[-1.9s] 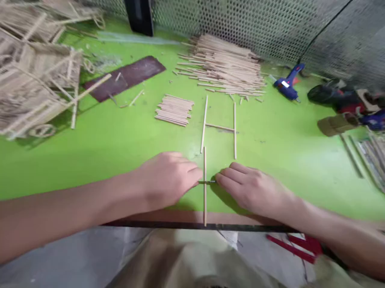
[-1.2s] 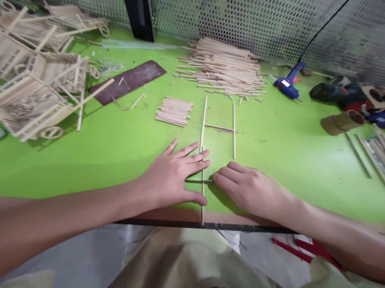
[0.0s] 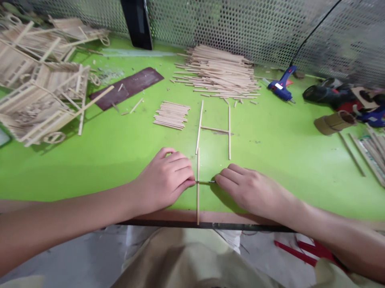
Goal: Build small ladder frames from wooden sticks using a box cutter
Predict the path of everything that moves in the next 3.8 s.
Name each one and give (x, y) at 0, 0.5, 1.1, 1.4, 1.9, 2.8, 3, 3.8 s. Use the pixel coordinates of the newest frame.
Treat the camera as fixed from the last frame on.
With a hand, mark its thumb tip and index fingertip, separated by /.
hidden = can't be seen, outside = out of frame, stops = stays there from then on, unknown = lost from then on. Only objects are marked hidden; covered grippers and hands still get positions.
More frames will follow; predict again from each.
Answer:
red and black box cutter: (212, 182) (204, 180) (236, 146) (259, 118) (275, 131) stops
thin wooden stick: (198, 186) (191, 186) (222, 132) (200, 135) (218, 156) (220, 162) stops
left hand: (196, 176)/(189, 182) (187, 180)/(182, 177) (225, 142)/(209, 165) (205, 133)/(199, 145) (216, 158)/(204, 157) (217, 164)/(204, 162) (218, 166)/(205, 166) (217, 167)/(204, 168)
right hand: (227, 184)/(221, 189) (216, 183)/(213, 188) (241, 149)/(233, 148) (261, 119)/(255, 122) (227, 158)/(222, 158) (230, 163)/(230, 171) stops

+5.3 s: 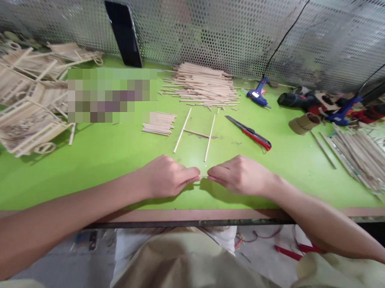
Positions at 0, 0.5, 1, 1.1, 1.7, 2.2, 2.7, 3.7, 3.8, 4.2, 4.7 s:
thin wooden stick: (204, 177) (204, 170) (203, 182) (203, 182) (202, 172) (202, 172) (201, 172) (202, 171) (201, 170) (200, 169) (202, 173)
left hand: (196, 176)/(192, 178) (198, 172)/(191, 175) (196, 183)/(191, 184) (197, 181)/(189, 184) (198, 170)/(190, 183) (197, 172)/(190, 174) (197, 172)/(191, 178) (197, 170)/(189, 176) (197, 170)/(190, 177) (198, 171)/(190, 174) (195, 167)/(190, 171)
right hand: (210, 175)/(218, 182) (211, 171)/(214, 176) (209, 181)/(216, 186) (209, 180)/(218, 185) (212, 170)/(209, 174) (205, 170)/(205, 182) (206, 173)/(207, 179) (209, 170)/(209, 175) (209, 171)/(209, 176) (206, 171)/(206, 176) (203, 176)/(205, 180)

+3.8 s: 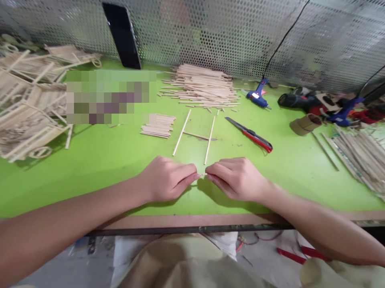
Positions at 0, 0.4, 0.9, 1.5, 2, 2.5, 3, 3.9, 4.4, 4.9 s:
thin wooden stick: (202, 174) (200, 173) (202, 177) (209, 164) (211, 159) (196, 179) stops
short wooden stick piece: hidden hidden (195, 172) (176, 152) (184, 168) (184, 164) (184, 163) (185, 164) (203, 174) (203, 176)
H-shaped wooden stick frame: (196, 135) (196, 135) (196, 135) (196, 135) (211, 157) (207, 161) stops
left hand: (197, 174)/(189, 181) (198, 174)/(190, 177) (195, 171)/(190, 175) (180, 153)/(180, 142) (187, 166)/(196, 161) (190, 175)/(195, 159) (192, 175)/(193, 161) (194, 177)/(195, 159) (197, 175)/(200, 174) (199, 177)/(203, 175)
right hand: (210, 175)/(209, 180) (206, 175)/(206, 180) (203, 180)/(205, 184) (211, 165)/(206, 165) (215, 155)/(212, 158) (200, 195)/(197, 187) (198, 195)/(196, 187) (192, 203)/(193, 180) (202, 176)/(204, 176) (204, 180)/(204, 181)

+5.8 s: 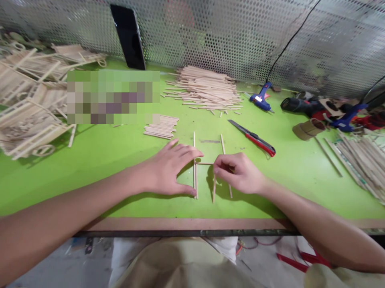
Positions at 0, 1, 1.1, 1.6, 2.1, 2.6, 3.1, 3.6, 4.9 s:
thin wooden stick: (196, 182) (196, 182) (196, 182) (196, 182) (196, 182) (198, 184) (199, 202) (198, 198) hidden
short wooden stick piece: (214, 186) (199, 183) (199, 183) (199, 183) (199, 183) (200, 184) (200, 203) (200, 200) hidden
left hand: (202, 198)/(203, 157) (200, 193)/(203, 161) (199, 193)/(203, 161) (199, 193)/(203, 161) (199, 193)/(203, 161) (199, 190)/(202, 159) (196, 177)/(201, 159) (199, 176)/(203, 162) (196, 177)/(203, 166)
right hand: (214, 169)/(217, 177) (201, 186)/(204, 179) (201, 186)/(204, 179) (201, 186)/(203, 180) (201, 186)/(204, 179) (202, 186)/(196, 182) (204, 192)/(199, 190) (206, 194)/(207, 194) (157, 135)/(159, 136)

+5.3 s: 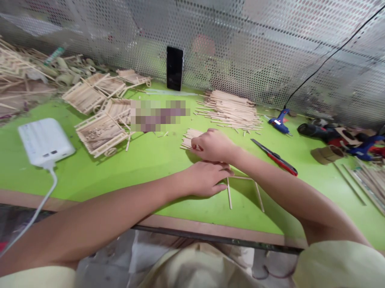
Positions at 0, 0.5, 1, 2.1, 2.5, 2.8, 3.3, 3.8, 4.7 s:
long wooden stick: hidden hidden hidden hidden hidden hidden (247, 101) (260, 189) (248, 209)
left hand: (226, 186)/(231, 177) (227, 187)/(232, 177) (226, 180)/(230, 172) (220, 169)/(219, 164) (221, 170)/(218, 167) (220, 171)/(219, 167) (219, 170)/(220, 168) (220, 169)/(221, 167) (227, 189)/(227, 168)
right hand: (191, 148)/(197, 151) (205, 128)/(206, 131) (237, 125)/(232, 125) (228, 120)/(227, 121) (226, 120)/(225, 121) (227, 120)/(226, 121) (244, 87)/(240, 86) (244, 164)/(238, 161) (238, 197)/(235, 193)

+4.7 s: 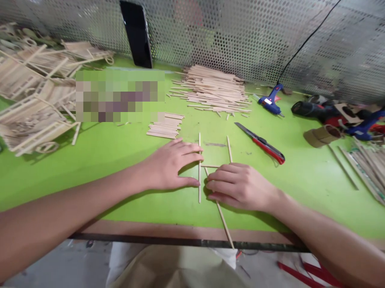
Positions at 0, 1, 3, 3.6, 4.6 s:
long wooden stick: (219, 208) (216, 210) hidden (145, 71) (156, 71)
left hand: (200, 185)/(203, 159) (202, 180)/(203, 161) (158, 109)/(148, 102) (159, 110)/(153, 105) (158, 112)/(154, 105)
right hand: (208, 195)/(208, 189) (216, 199)/(206, 201) unknown

